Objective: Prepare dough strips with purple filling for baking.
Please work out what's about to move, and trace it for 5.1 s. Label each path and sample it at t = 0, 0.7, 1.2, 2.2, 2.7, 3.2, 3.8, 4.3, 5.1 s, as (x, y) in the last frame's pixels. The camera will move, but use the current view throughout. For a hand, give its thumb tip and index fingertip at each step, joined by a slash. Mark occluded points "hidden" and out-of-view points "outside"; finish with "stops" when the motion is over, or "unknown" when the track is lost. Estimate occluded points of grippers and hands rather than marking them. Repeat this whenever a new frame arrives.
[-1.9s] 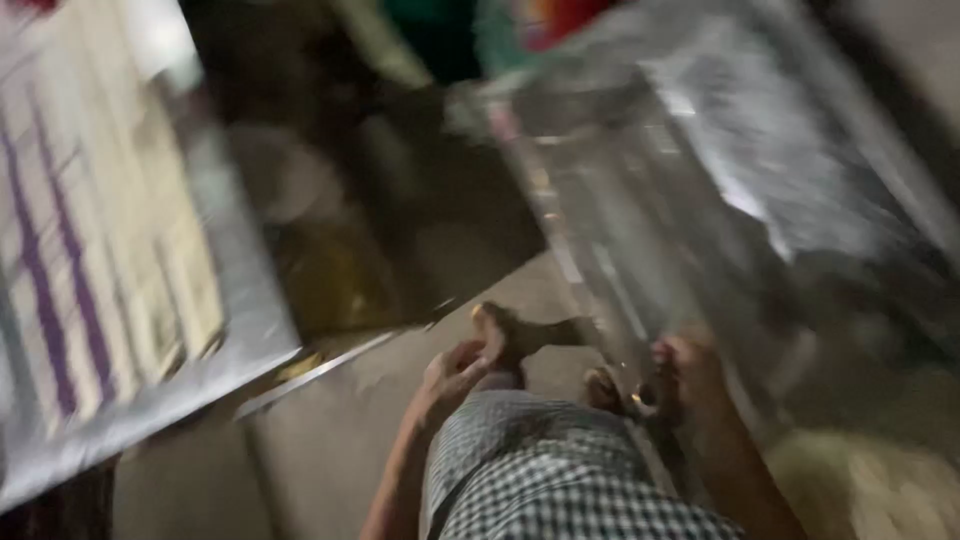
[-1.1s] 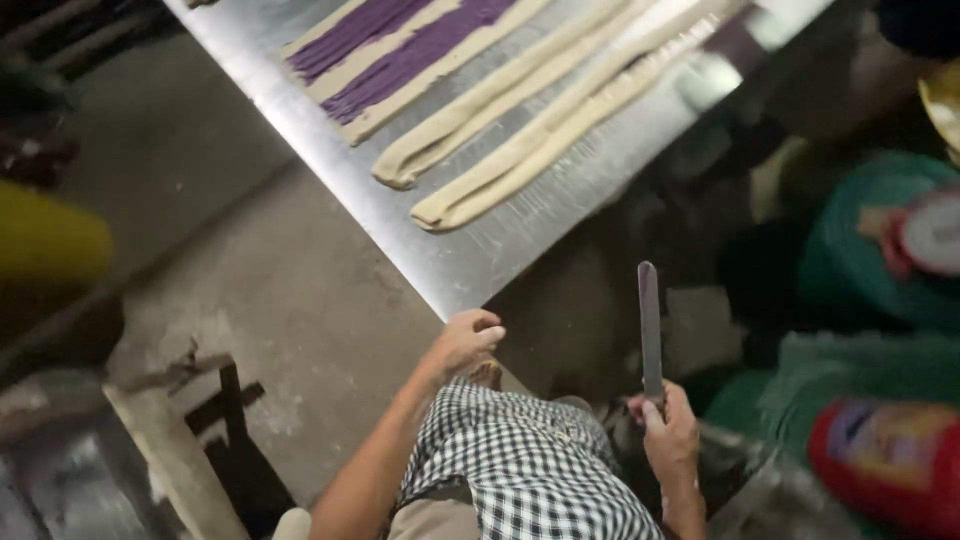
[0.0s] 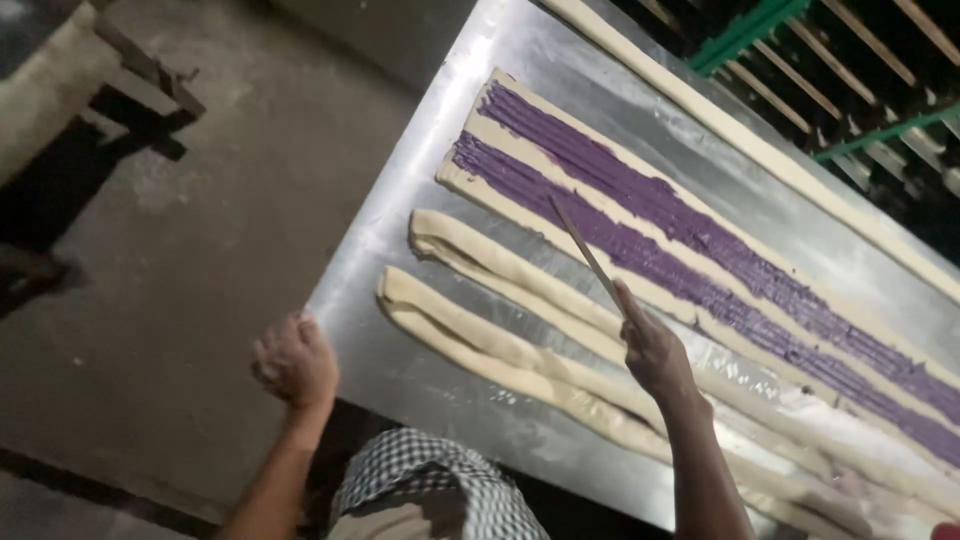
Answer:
long metal spatula with wooden handle: (597, 270) (548, 195) (515, 144) (521, 152) (526, 157) (561, 174) (609, 201) (640, 222) (693, 250)
left hand: (306, 321)/(297, 321) (286, 341)/(275, 349) (306, 325)/(293, 329) (312, 323)/(297, 329) (308, 334)/(269, 341) (395, 371)/(342, 389) (390, 367)/(340, 384) (385, 377)/(337, 399) (539, 447)/(507, 474)
right hand: (635, 337)/(620, 283) (590, 223)/(558, 176) (567, 170)/(536, 142) (575, 179)/(538, 151) (577, 180)/(545, 158) (616, 204)/(584, 175) (657, 226)/(630, 200) (689, 242)/(655, 223) (745, 273)/(712, 250)

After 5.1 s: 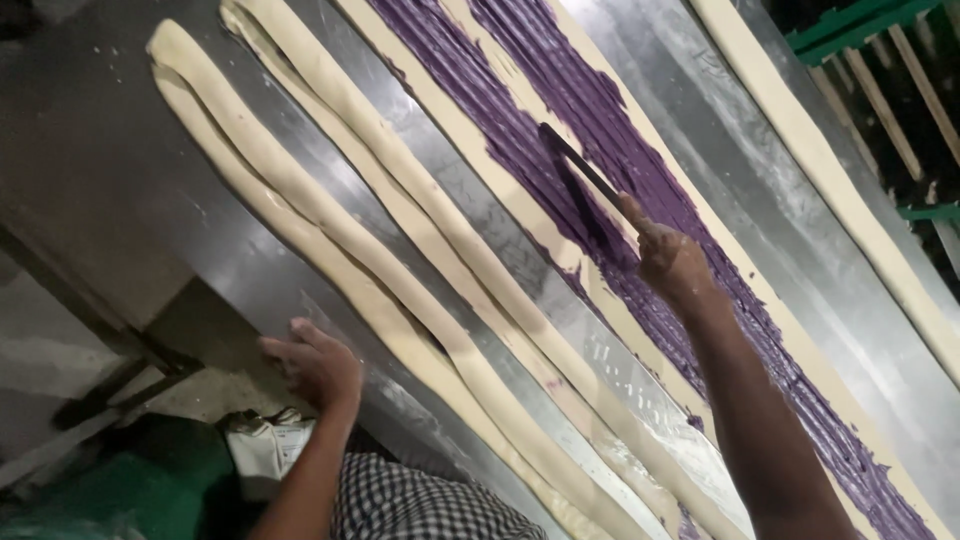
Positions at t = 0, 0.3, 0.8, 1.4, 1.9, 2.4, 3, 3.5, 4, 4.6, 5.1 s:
long metal spatula with wooden handle: (603, 186) (617, 206) (641, 232) (678, 283) (702, 320) (729, 359) (759, 395) (790, 432) (812, 459) (834, 486) (860, 520)
left hand: (298, 321)/(263, 338) (291, 318)/(256, 338) (288, 313)/(255, 332) (284, 313)/(245, 335) (354, 381)/(314, 390) (434, 446)/(392, 466) (426, 434)/(396, 455) (432, 456)/(395, 466) outside outside outside
right hand: (653, 238)/(627, 196) (667, 242)/(642, 215) (687, 278)/(666, 242) (729, 351)/(703, 294) (747, 366)/(726, 329) (788, 407)/(754, 369) (811, 447)/(788, 409) (839, 491)/(818, 448) (857, 515)/(836, 473) (873, 535)/(861, 502) outside/(888, 538)

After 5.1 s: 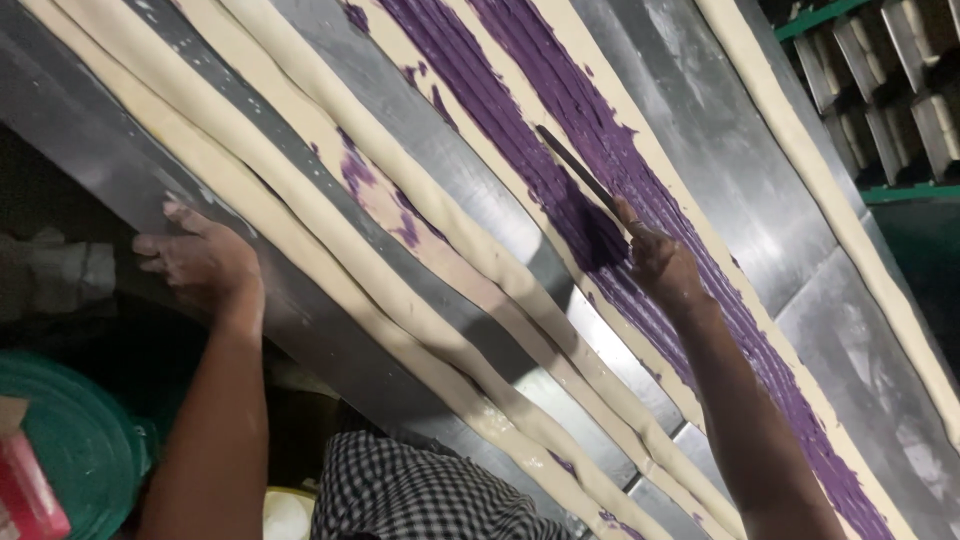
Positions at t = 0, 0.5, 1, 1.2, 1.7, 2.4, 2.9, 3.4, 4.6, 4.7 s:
long metal spatula with wooden handle: (598, 189) (625, 229) (651, 262) (662, 277) (694, 315) (733, 365) (744, 386) (777, 430) (796, 448) (799, 451)
left hand: (168, 200)/(151, 241) (237, 277)/(223, 298) (363, 368)/(342, 386) (363, 365)/(338, 389) (354, 357)/(333, 386) (362, 374)/(331, 387) (454, 461)/(434, 463) (456, 451)/(432, 467) (435, 444)/(403, 453) (437, 447)/(402, 457)
right hand: (642, 250)/(621, 196) (667, 282)/(647, 240) (693, 308)/(671, 271) (703, 315)/(682, 284) (730, 358)/(715, 326) (772, 409)/(752, 374) (784, 432)/(769, 402) (817, 486)/(795, 438) (829, 486)/(815, 458) (832, 492)/(817, 463)

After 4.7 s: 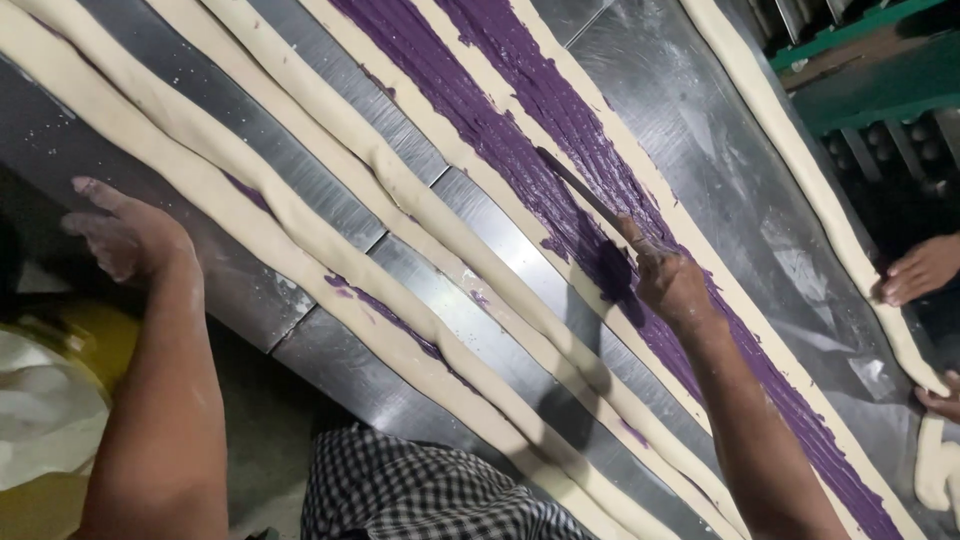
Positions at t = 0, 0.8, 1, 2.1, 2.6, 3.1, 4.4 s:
long metal spatula with wooden handle: (605, 210) (654, 269) (667, 287) (713, 349) (736, 380) (758, 407) (802, 458)
left hand: (83, 181)/(70, 223) (298, 339)/(280, 362) (291, 334)/(281, 356) (376, 409)/(345, 419) (446, 458)/(424, 464) (430, 445)/(402, 456) (551, 537)/outside
right hand: (648, 258)/(624, 217) (694, 321)/(677, 278) (704, 342)/(685, 293) (752, 400)/(732, 358) (769, 426)/(756, 389) (794, 452)/(779, 416) (833, 508)/(822, 470)

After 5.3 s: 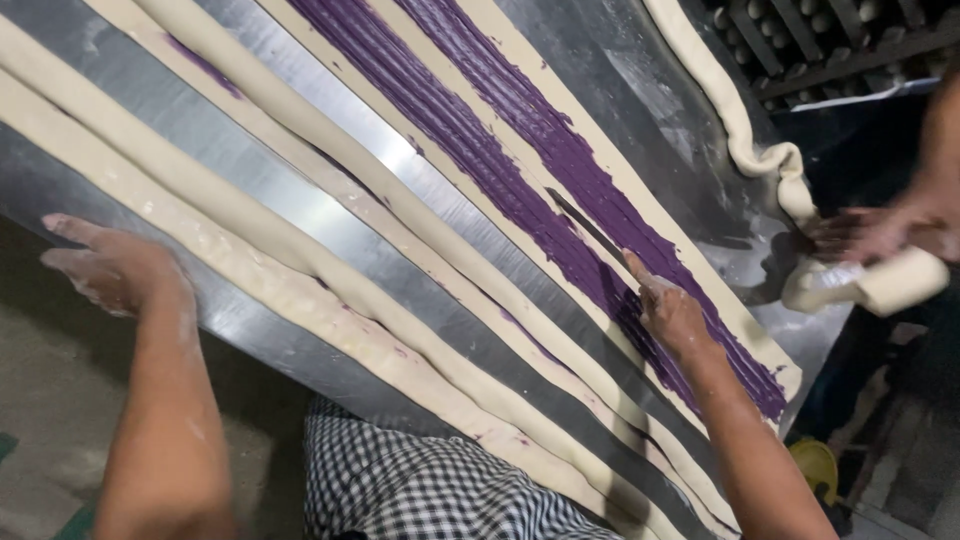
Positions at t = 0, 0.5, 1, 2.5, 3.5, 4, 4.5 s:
long metal spatula with wooden handle: (606, 243) (621, 260) (649, 292) (714, 369) (765, 427) (773, 443) (761, 438)
left hand: (59, 225)/(47, 256) (219, 319)/(203, 334) (300, 357)/(276, 380) (393, 423)/(381, 420) (464, 465)/(446, 460) (575, 469)/(546, 475) (708, 488)/(696, 479)
right hand: (650, 299)/(627, 252) (658, 313)/(641, 268) (687, 345)/(669, 300) (751, 418)/(734, 378) (800, 471)/(787, 438) (804, 485)/(795, 454) (789, 471)/(782, 449)

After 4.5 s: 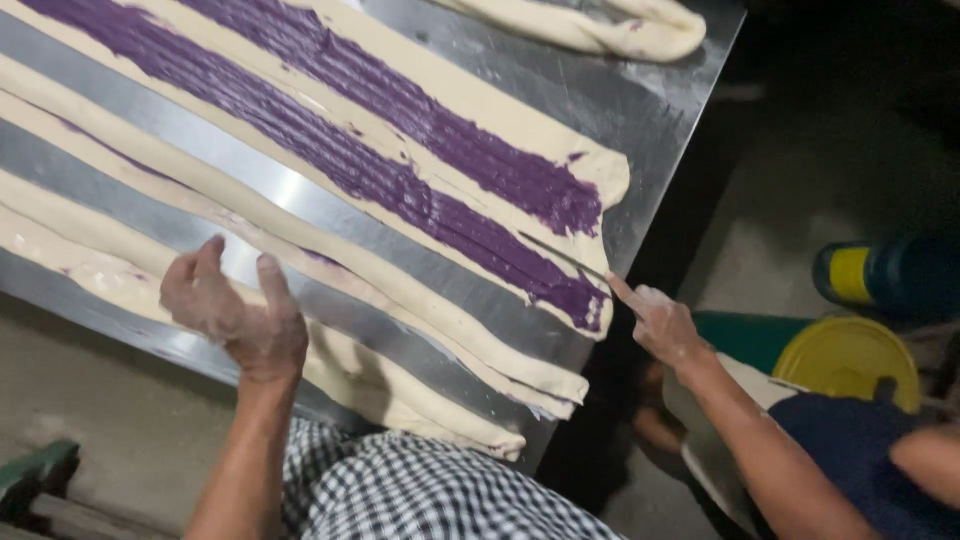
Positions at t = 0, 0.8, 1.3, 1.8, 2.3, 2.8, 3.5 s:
long metal spatula with wooden handle: (588, 272) (587, 270) (598, 277) (704, 364) (641, 309) (665, 317) outside
left hand: (268, 269)/(223, 251) (602, 377)/(599, 355) (614, 346)/(592, 315) (607, 347)/(583, 323) (463, 362)/(465, 324) (165, 396)/(145, 377) outside
right hand: (645, 312)/(612, 277) (642, 317)/(607, 272) (652, 327)/(625, 281) (782, 411)/(721, 364) (705, 376)/(662, 319) (722, 387)/(688, 320) outside

